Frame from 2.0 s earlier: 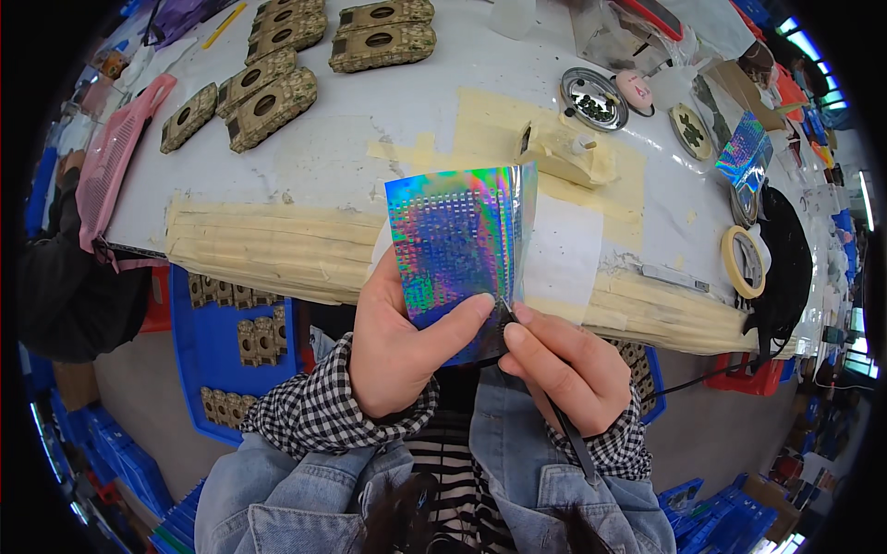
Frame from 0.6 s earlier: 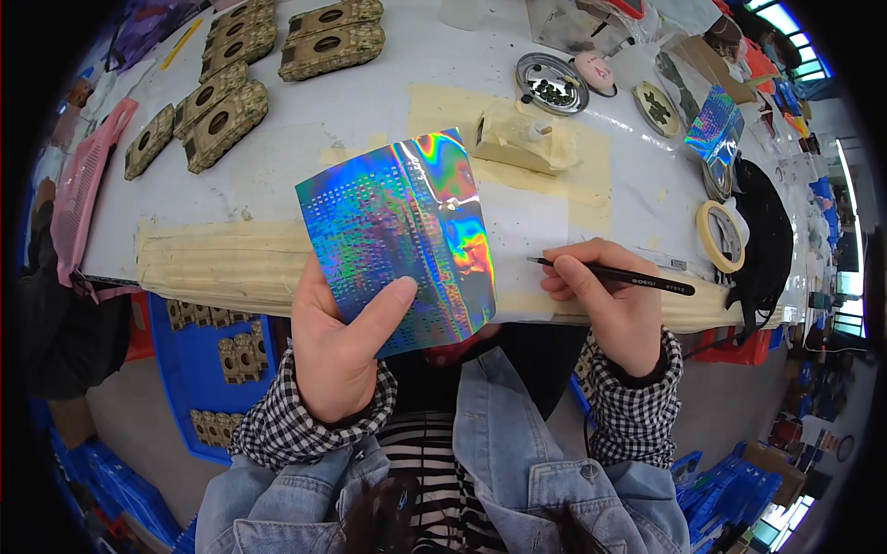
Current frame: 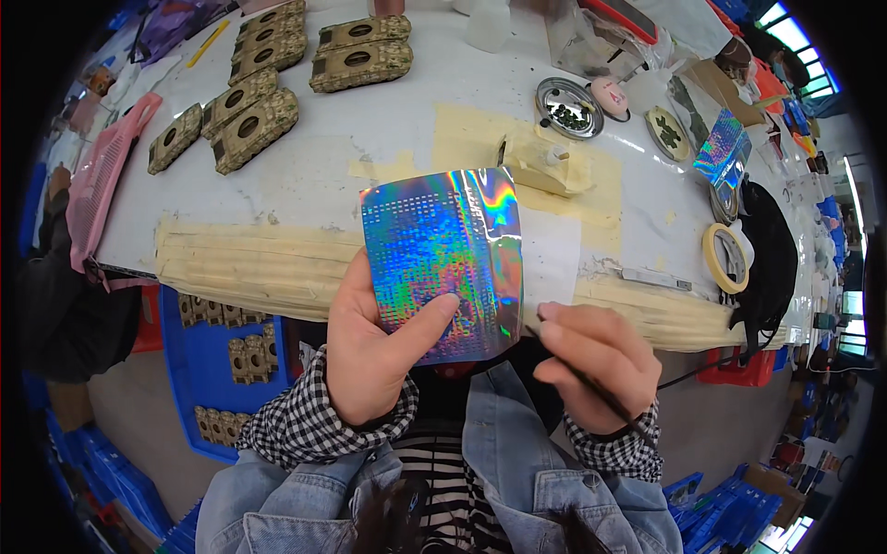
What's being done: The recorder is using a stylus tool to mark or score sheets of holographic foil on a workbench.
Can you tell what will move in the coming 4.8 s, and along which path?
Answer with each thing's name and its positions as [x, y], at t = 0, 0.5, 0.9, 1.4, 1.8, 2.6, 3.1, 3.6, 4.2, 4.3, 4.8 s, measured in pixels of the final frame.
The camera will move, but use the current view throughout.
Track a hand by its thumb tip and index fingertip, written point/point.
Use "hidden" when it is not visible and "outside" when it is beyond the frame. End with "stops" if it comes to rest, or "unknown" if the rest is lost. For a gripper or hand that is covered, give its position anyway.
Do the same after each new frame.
holographic foil sticker sheet: [445, 263] [442, 272] [443, 275] [443, 275] [441, 276] [441, 265] [389, 237] [393, 239] [448, 266] [448, 266] [439, 268]
black tweezers: [590, 384] [538, 398] [541, 396] [542, 391] [542, 392] [555, 390] [550, 370] [555, 363] [535, 393] [534, 397] [529, 402]
left hand: [452, 299]/[429, 236] [462, 323]/[442, 251] [463, 324]/[442, 254] [465, 322]/[447, 254] [464, 320]/[446, 253] [451, 309]/[430, 247] [400, 282]/[376, 228] [403, 282]/[376, 226] [453, 309]/[429, 236] [459, 315]/[434, 241] [459, 320]/[435, 246]
right hand: [535, 361]/[548, 323] [487, 370]/[495, 335] [488, 368]/[497, 331] [490, 368]/[499, 331] [489, 369]/[499, 330] [504, 364]/[516, 330] [519, 335]/[523, 304] [525, 347]/[534, 313] [485, 375]/[494, 330] [485, 370]/[490, 332] [482, 365]/[484, 332]

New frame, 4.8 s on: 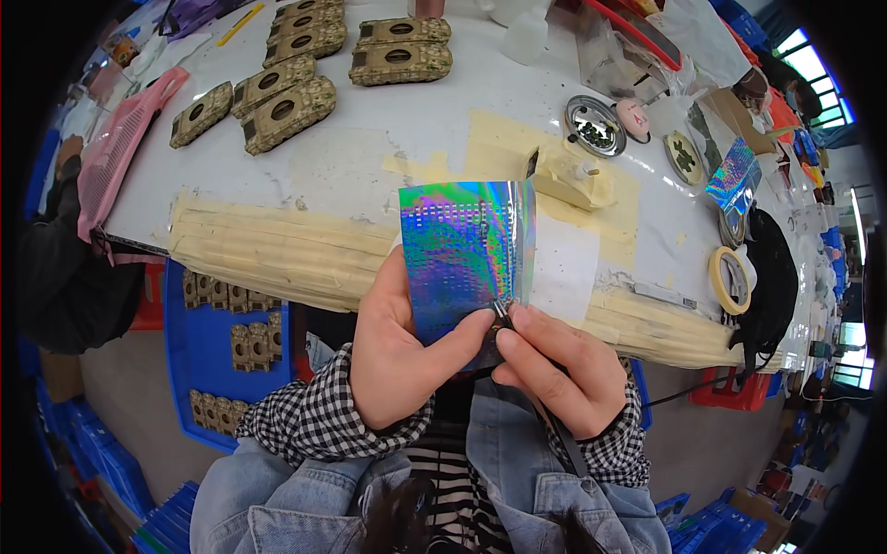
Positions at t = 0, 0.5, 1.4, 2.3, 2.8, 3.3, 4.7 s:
holographic foil sticker sheet: [467, 267] [469, 268] [467, 268] [434, 241] [451, 255] [461, 270] hidden
black tweezers: [546, 402] [546, 402] [544, 402] [570, 385] [605, 385] [554, 408] [549, 399]
left hand: [484, 319]/[465, 246] [484, 317]/[469, 243] [485, 316]/[467, 243] [444, 283]/[415, 221] [451, 288]/[431, 231] [477, 311]/[474, 271] unknown
right hand: [501, 365]/[508, 331] [500, 367]/[508, 334] [502, 362]/[508, 333] [538, 352]/[549, 323] [553, 367]/[581, 332] [497, 380]/[513, 344] [501, 370]/[508, 341]

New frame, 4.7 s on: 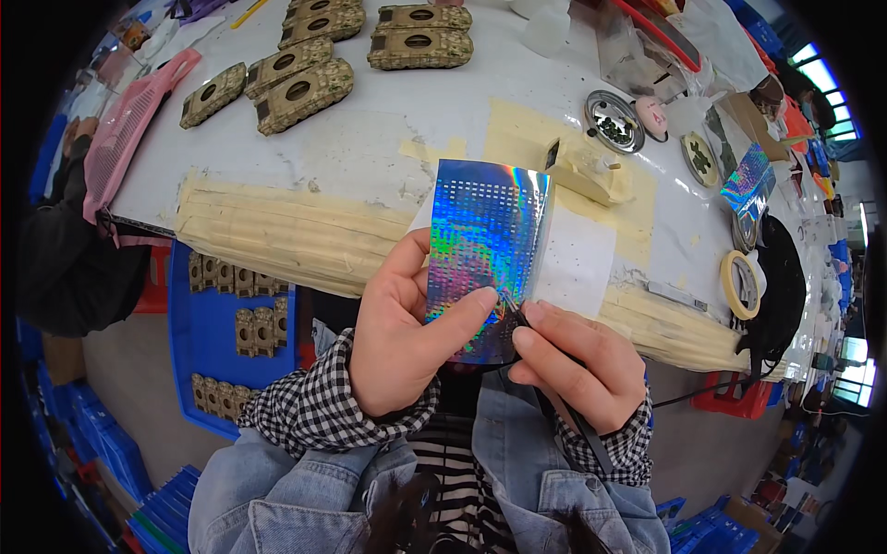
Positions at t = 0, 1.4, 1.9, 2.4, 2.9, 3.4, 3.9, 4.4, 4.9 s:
black tweezers: [561, 395] [594, 347] [599, 337] [627, 326] [634, 312] [608, 366] [593, 339] [597, 330] [597, 320]
right hand: [513, 363]/[522, 333] [541, 351]/[544, 312] [554, 335]/[545, 306] [592, 315]/[581, 296] [592, 295]/[590, 286] [554, 354]/[563, 318] [547, 332]/[541, 305] [551, 320]/[541, 299] [564, 314]/[545, 298]

